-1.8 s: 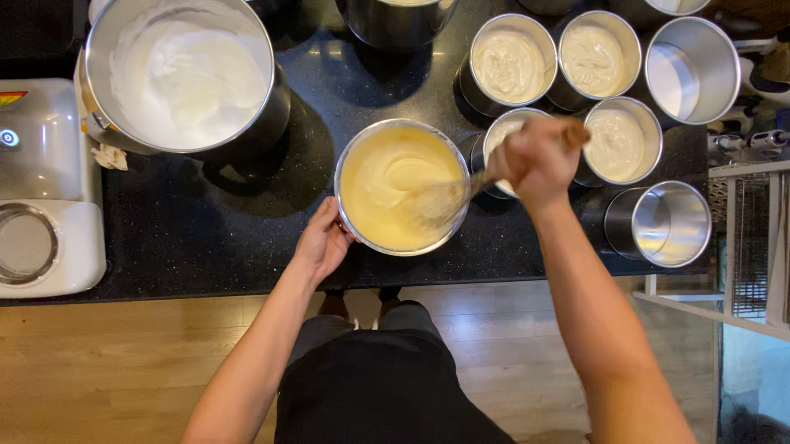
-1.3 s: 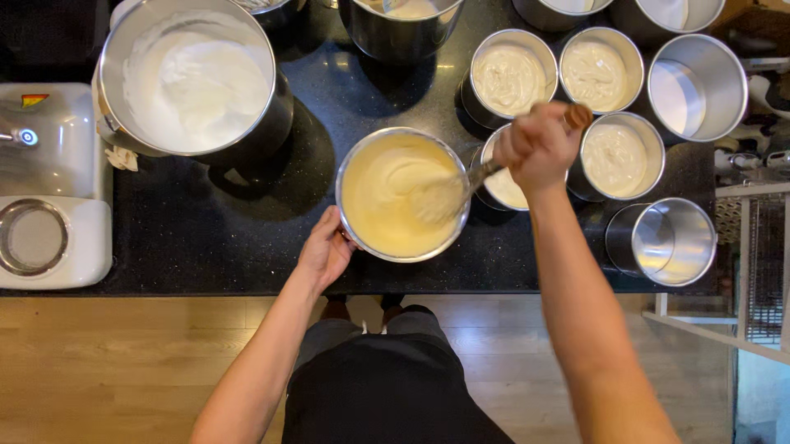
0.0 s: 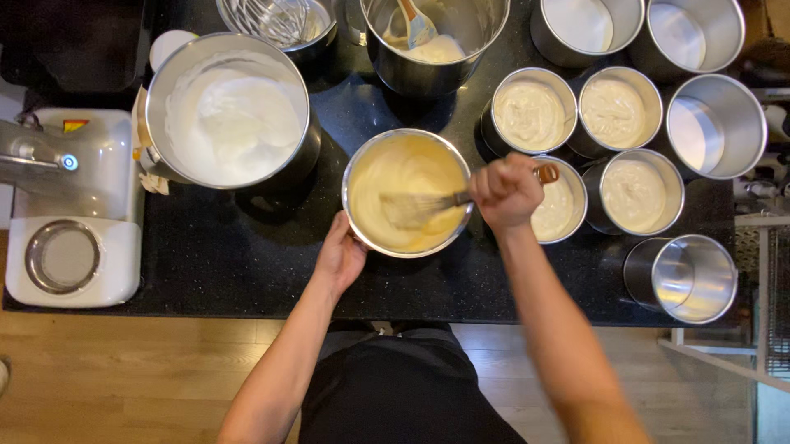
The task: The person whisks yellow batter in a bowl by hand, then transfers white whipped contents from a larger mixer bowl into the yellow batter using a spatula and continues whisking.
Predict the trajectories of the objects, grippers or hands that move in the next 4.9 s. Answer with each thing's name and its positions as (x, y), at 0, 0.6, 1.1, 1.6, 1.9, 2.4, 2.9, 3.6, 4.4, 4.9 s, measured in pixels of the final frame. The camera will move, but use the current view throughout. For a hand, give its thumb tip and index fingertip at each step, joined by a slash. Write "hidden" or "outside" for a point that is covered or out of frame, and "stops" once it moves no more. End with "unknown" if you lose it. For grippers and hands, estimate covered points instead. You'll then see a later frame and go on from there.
steel batter bowl: (407, 194) (406, 203) (408, 201) (416, 202) (413, 186) (415, 184) (422, 192) (432, 208) (414, 187) (422, 191)
hand whisk with brown-tipped handle: (457, 199) (469, 197) (474, 194) (493, 180) (464, 198) (462, 192) (472, 191) (511, 161) (477, 184) (488, 189)
left hand: (346, 214)/(358, 218) (341, 219)/(352, 223) (341, 215)/(353, 220) (353, 219)/(364, 222) (352, 215)/(364, 216) (356, 211)/(369, 209) (364, 216)/(377, 217) (368, 220)/(378, 223) (354, 212)/(366, 210) (358, 212)/(368, 214)
right hand: (509, 159)/(525, 181) (495, 160)/(515, 179) (512, 145)/(530, 168) (529, 142)/(545, 163) (515, 165)/(527, 186) (501, 161)/(515, 180) (520, 150)/(532, 171) (540, 120)/(558, 140) (519, 135)/(533, 153) (526, 143)/(544, 163)

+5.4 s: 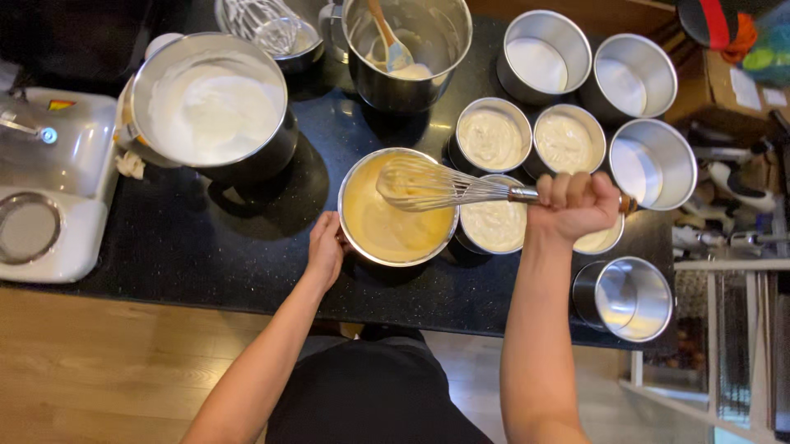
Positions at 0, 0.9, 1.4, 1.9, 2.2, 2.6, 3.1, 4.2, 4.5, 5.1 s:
steel batter bowl: (399, 207) (259, 187) outside (5, 11) (38, 2) (149, 19) (182, 41) (178, 60) (192, 47) (204, 18)
hand whisk with brown-tipped handle: (504, 192) (392, 138) (289, 49) (264, 95) (260, 104) (323, 129) stops
light blue spatula with wooden handle: (385, 30) (385, 30) (385, 30) (385, 30) (385, 30) (385, 30) outside outside (466, 14) (261, 24)
left hand: (334, 212)/(346, 219) (166, 213)/(184, 226) outside outside outside (32, 7)/(52, 46) (76, 29)/(95, 61) (72, 60)/(95, 99) (84, 33)/(98, 65) outside
right hand: (600, 178)/(589, 205) (520, 129)/(502, 155) (414, 46)/(390, 72) (348, 63)/(324, 93) (338, 61)/(318, 103) (413, 93)/(372, 76) outside outside (579, 61)/(548, 50) (348, 68)/(358, 30)

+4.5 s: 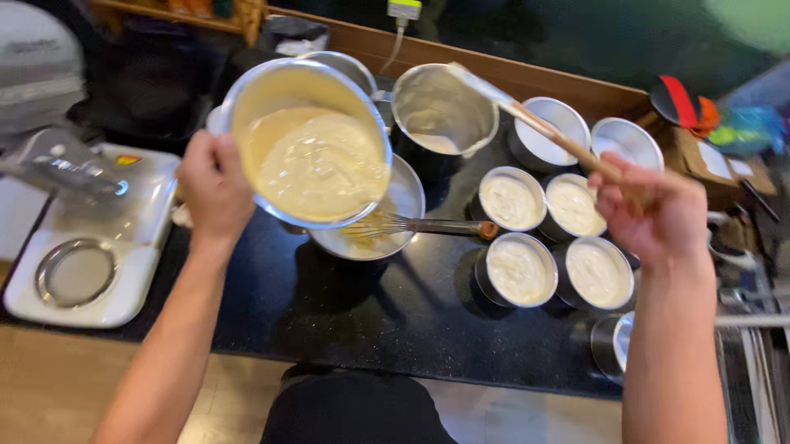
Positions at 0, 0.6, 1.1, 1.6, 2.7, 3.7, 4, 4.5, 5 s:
steel batter bowl: (306, 143) (321, 121) (323, 118) (337, 104) (361, 109) (344, 107) (341, 108) (346, 112) (346, 115)
light blue spatula with wooden handle: (543, 128) (406, 133) (425, 108) (415, 109) (435, 57) (427, 80) (384, 145) (378, 130) (396, 141)
left hand: (225, 133)/(226, 157) (259, 76)/(248, 95) (280, 73)/(275, 86) (294, 56)/(278, 69) (284, 65)/(275, 83) (262, 61)/(257, 87) (276, 64)/(266, 79) (290, 74)/(271, 88) (296, 76)/(277, 89)
right hand: (637, 169)/(605, 155) (460, 170)/(473, 144) (461, 135)/(473, 132) (469, 130)/(473, 126) (464, 79)/(485, 76) (480, 105)/(490, 111) (420, 138)/(417, 135) (409, 130)/(412, 127) (429, 138)/(427, 138)

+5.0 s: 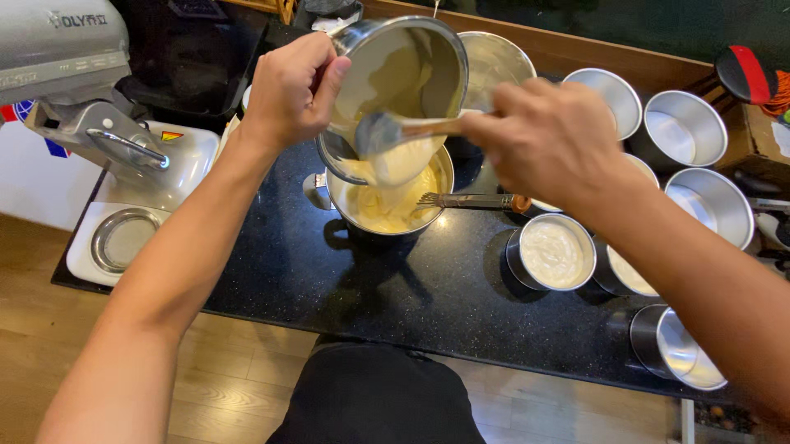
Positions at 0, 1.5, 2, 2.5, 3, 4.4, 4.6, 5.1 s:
steel batter bowl: (393, 99) (360, 92) (350, 85) (374, 96) (380, 91) (388, 98) (387, 87) (359, 88)
light blue spatula with wooden handle: (438, 127) (394, 135) (408, 145) (399, 179) (420, 186) (399, 205) (397, 206) (443, 196)
left hand: (345, 58)/(325, 71) (340, 72)/(320, 69) (328, 75)/(308, 77) (336, 114)/(313, 107) (330, 110)/(304, 108) (337, 104)/(317, 106) (336, 91)/(317, 93) (292, 50)/(284, 55)
right hand: (480, 125)/(478, 125) (420, 171)/(432, 178) (424, 181)/(441, 188) (415, 204)/(433, 215) (434, 221)/(442, 238) (417, 245)/(425, 266) (423, 255)/(434, 271) (464, 264)/(473, 287)

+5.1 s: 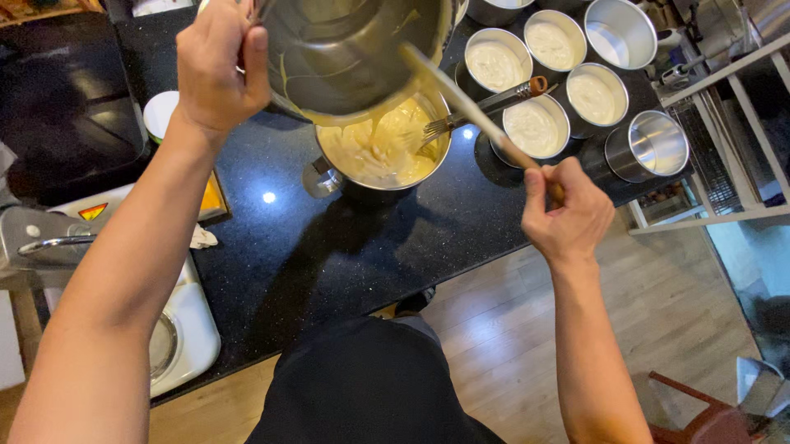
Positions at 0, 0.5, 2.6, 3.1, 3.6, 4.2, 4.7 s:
steel batter bowl: (355, 39) (379, 39) hidden hidden hidden (349, 32) (333, 12)
light blue spatula with wooden handle: (475, 117) (411, 154) (452, 172) (451, 155) (426, 159) (392, 123) (451, 76)
left hand: (260, 25)/(248, 37) (290, 43)/(275, 47) unknown
right hand: (529, 167)/(546, 183) (458, 195)/(472, 207) (497, 198)/(516, 207) (489, 176)/(512, 184) (472, 185)/(493, 192) (432, 177)/(448, 190) (496, 126)/(516, 142)

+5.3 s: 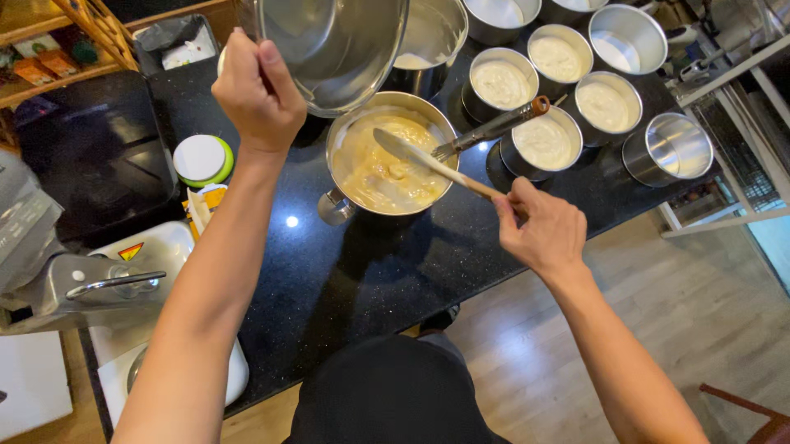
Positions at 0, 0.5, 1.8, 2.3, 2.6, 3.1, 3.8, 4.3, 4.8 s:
steel batter bowl: (327, 39) (345, 51) (380, 85) (346, 62) (314, 53) (351, 61) (266, 37) (223, 75) (224, 115)
light blue spatula with wooden handle: (444, 170) (423, 172) (396, 198) (405, 122) (468, 138) (446, 128) (441, 141) (456, 168) (469, 137)
left hand: (268, 43)/(264, 67) (293, 71)/(290, 90) (316, 113)/(307, 102) (256, 16)/(260, 51) outside/(238, 37) (296, 31)/(284, 57) (188, 14)/(191, 50) (123, 136)/(156, 160) (120, 143)/(151, 166)
right hand: (496, 197)/(514, 206) (480, 200)/(499, 209) (434, 211)/(435, 224) (458, 165)/(479, 176) (528, 157)/(557, 160) (503, 144)/(527, 152) (482, 168)/(507, 179) (494, 192)/(520, 200) (519, 178)/(540, 196)

